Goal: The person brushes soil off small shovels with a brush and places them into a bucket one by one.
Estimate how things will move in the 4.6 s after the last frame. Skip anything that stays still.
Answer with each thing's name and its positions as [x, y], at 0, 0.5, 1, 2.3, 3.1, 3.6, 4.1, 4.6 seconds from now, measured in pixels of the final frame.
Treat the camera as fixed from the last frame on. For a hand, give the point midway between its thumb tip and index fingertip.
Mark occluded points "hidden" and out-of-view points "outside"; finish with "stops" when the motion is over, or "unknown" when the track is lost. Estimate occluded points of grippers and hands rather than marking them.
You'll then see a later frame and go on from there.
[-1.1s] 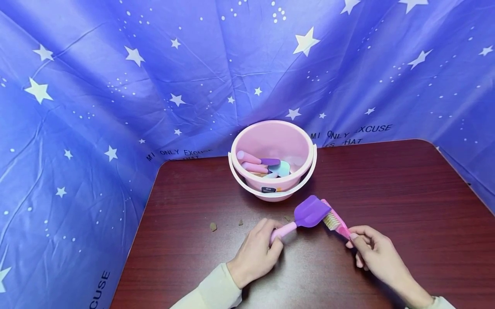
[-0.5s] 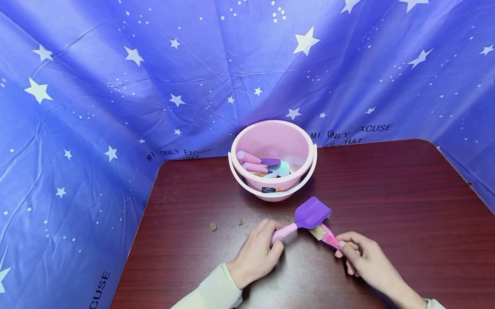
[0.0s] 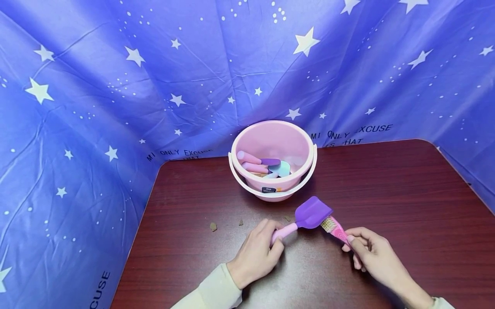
purple toy shovel with pink handle: [304, 218] [303, 219] [307, 218] [278, 157] [275, 156] [275, 162] [279, 168] [279, 169]
pink scrub brush: [337, 230] [343, 221] [353, 218] [359, 214] stops
left hand: [287, 237] [287, 237] [288, 236] [264, 169] [268, 161] [274, 163] stops
right hand: [353, 237] [362, 232] [369, 231] stops

